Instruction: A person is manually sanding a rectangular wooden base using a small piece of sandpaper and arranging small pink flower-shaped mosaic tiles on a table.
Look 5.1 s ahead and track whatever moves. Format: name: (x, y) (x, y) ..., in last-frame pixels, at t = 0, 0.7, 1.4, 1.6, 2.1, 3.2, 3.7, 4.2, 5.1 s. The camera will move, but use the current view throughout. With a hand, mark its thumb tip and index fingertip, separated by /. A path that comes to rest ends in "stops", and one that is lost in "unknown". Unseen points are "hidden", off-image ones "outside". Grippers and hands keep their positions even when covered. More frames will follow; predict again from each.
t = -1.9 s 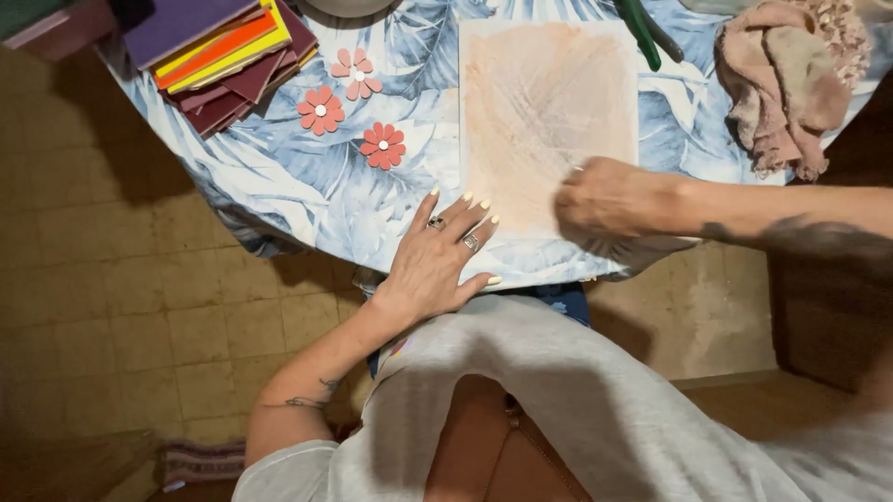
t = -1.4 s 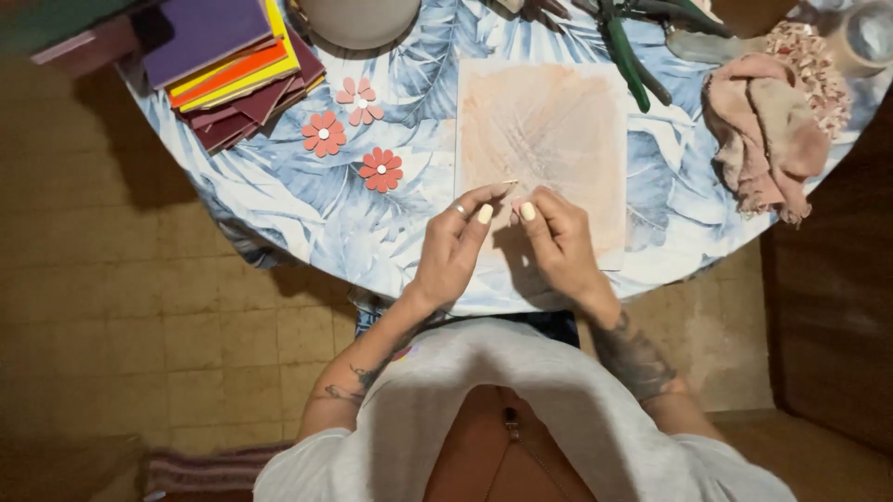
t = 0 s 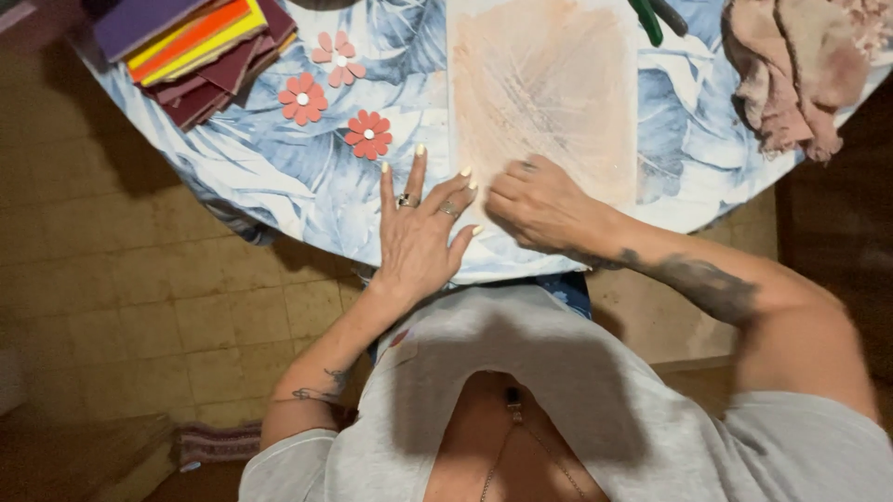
left hand: (477, 227)/(473, 193) (487, 176)/(503, 144) (507, 156)/(510, 177) (483, 144)/(503, 179) (483, 195)/(501, 171) (485, 160)/(519, 168) (487, 169)/(514, 161) (503, 187)/(518, 165) (505, 196)/(513, 177)
right hand: (489, 212)/(501, 210) (526, 169)/(513, 183) (502, 180)/(501, 202) (505, 179)/(499, 200) (510, 178)/(502, 199) (517, 178)/(512, 201) (516, 176)/(513, 197) (533, 168)/(523, 188) (514, 176)/(512, 201)

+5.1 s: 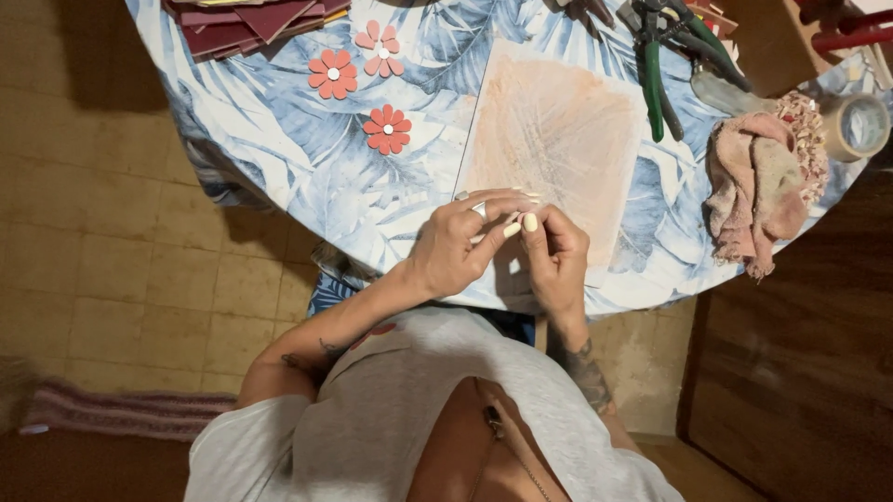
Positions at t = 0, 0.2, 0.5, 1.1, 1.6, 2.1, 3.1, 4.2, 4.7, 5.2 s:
small pink petal-shaped tile: (523, 212) (530, 207) (541, 199) (561, 185) (436, 54) (392, 16) (409, 47) (383, 38) (382, 42) (375, 36)
left hand: (515, 226)/(527, 211) (484, 244)/(489, 231) (478, 268)/(479, 246) (483, 268)/(492, 243) (398, 179)/(417, 164) (397, 172)/(404, 149) (398, 176)/(400, 157) (385, 168)/(389, 152) stops
right hand: (527, 209)/(517, 232) (518, 214)/(527, 223) (490, 208)/(504, 212) (564, 191)/(571, 197) (433, 70)/(439, 58) (397, 31)/(405, 16) (424, 58)/(430, 33) (394, 53)/(404, 33) (389, 61)/(400, 49) (380, 59)/(397, 37)

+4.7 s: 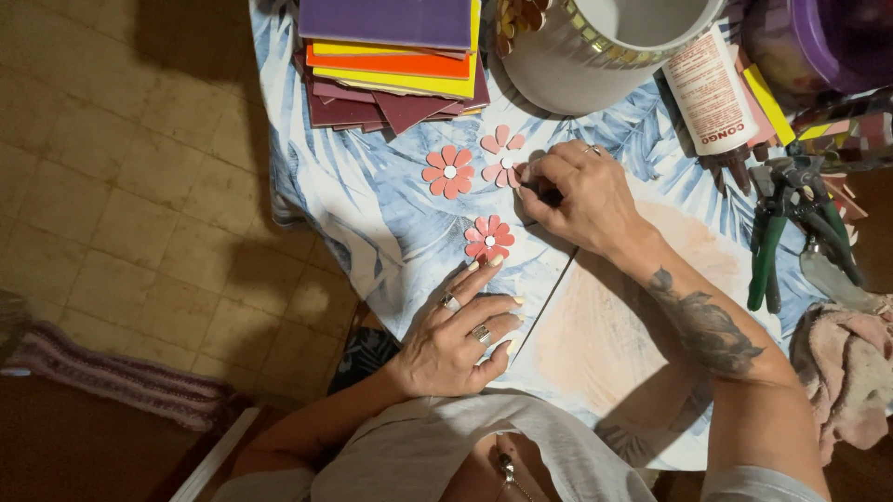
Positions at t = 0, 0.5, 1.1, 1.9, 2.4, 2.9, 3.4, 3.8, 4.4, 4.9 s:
small pink petal-shaped tile: (519, 169) (516, 166) (520, 168) (524, 172) (526, 170) (525, 170) (534, 164) (542, 159) (553, 151) (571, 161)
left hand: (508, 341)/(516, 323) (509, 339)/(515, 322) (507, 339)/(513, 321) (487, 187)/(480, 170) (485, 183)/(480, 177) (482, 182)/(480, 174) (488, 190)/(492, 162) (482, 186)/(486, 173) (479, 185)/(485, 164) (478, 188)/(486, 173)
right hand: (521, 190)/(536, 181) (513, 189)/(540, 174) (500, 189)/(530, 172) (525, 183)/(554, 176) (528, 179)/(544, 168) (528, 179)/(543, 169) (526, 188)/(539, 174) (525, 189)/(527, 170) (564, 177)/(566, 153) (585, 176)/(598, 161)

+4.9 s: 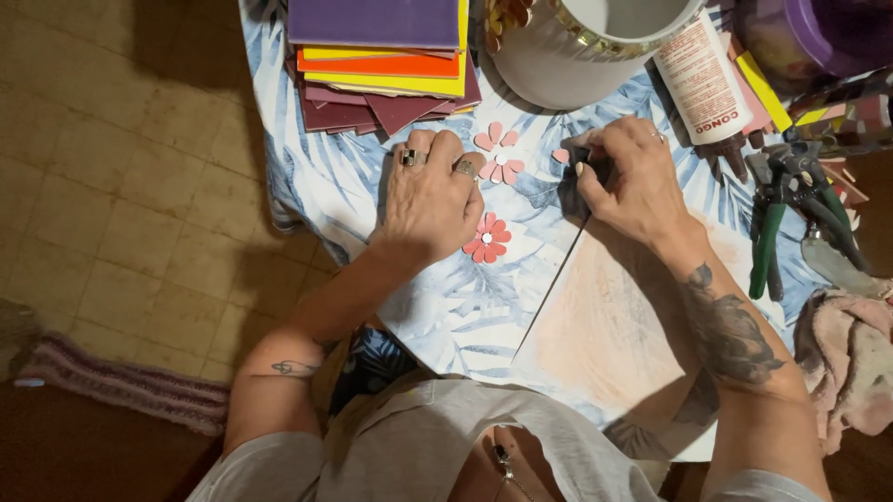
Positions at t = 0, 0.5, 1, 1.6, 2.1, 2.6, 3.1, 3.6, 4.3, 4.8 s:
small pink petal-shaped tile: (561, 155) (559, 156) (562, 162) (565, 170) (626, 321) (642, 381) hidden hidden hidden hidden
left hand: (467, 185)/(474, 170) (466, 183)/(474, 171) (467, 184)/(475, 167) (487, 198)/(499, 182) (620, 346)/(639, 320) (639, 392)/(647, 378) (584, 425)/(606, 375) (573, 441)/(606, 374) (571, 452)/(611, 378) (568, 446)/(606, 376)
right hand: (575, 170)/(587, 153) (561, 173)/(567, 156) (534, 183)/(543, 165) (567, 178)/(578, 164) (632, 325)/(638, 315) (644, 381)/(626, 387) (642, 395)/(648, 401) (632, 357)/(637, 362) (646, 396)/(650, 396) (607, 279)/(610, 282)

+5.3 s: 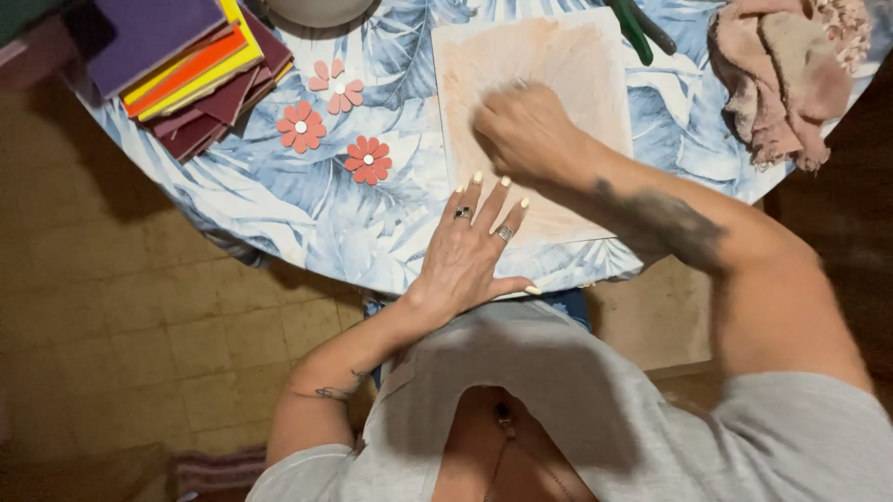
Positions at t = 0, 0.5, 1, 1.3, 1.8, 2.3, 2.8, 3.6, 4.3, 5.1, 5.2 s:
left hand: (533, 288)/(522, 203) (538, 292)/(524, 205) (511, 189)/(526, 143) (518, 182)/(528, 163) (522, 194)/(521, 177) (512, 270)/(518, 212) (521, 284)/(520, 212) (522, 297)/(520, 218) (524, 296)/(520, 216) (532, 281)/(519, 217) (537, 254)/(522, 193)
right hand: (481, 123)/(499, 138) (634, 188)/(642, 187) (546, 159)/(539, 190) (544, 154)/(540, 181) (535, 162)/(542, 193) (570, 203)/(582, 211) (505, 158)/(519, 160) (587, 221)/(596, 224) (588, 220)/(594, 224) (592, 204)/(608, 201) (545, 215)/(560, 210)

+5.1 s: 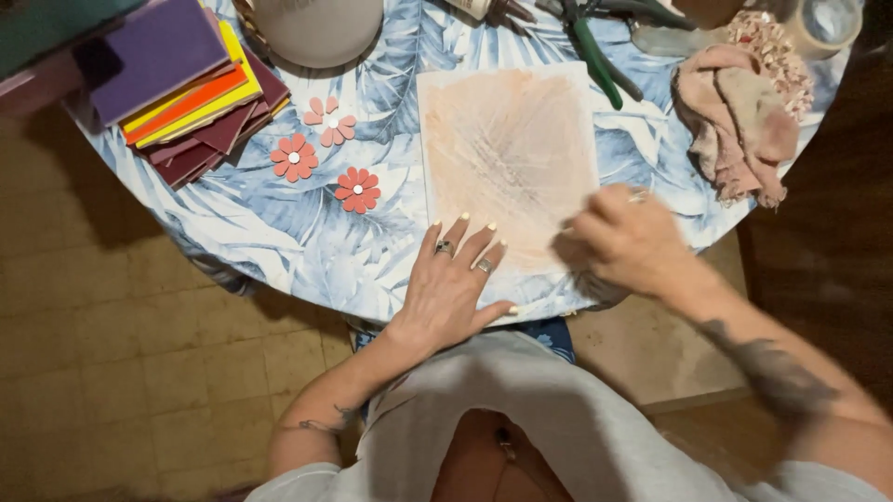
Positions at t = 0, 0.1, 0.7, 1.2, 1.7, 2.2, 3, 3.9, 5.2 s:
small pink petal-shaped tile: hidden hidden (559, 194) (551, 165) (510, 208) hidden hidden (502, 213) hidden
left hand: (515, 309)/(502, 246) (519, 282)/(504, 224) (546, 190)/(548, 156) (546, 188)/(548, 143) (504, 220)/(504, 202) (501, 305)/(492, 248) (503, 294)/(490, 244) (498, 227)/(501, 202) (488, 301)/(482, 241)
right hand: (571, 235)/(586, 232) (526, 245)/(540, 239) (559, 197)/(565, 196) (560, 160)/(547, 178) (515, 204)/(510, 222) (534, 236)/(544, 240) (598, 205)/(596, 186) (508, 210)/(516, 236) (451, 177)/(466, 180)

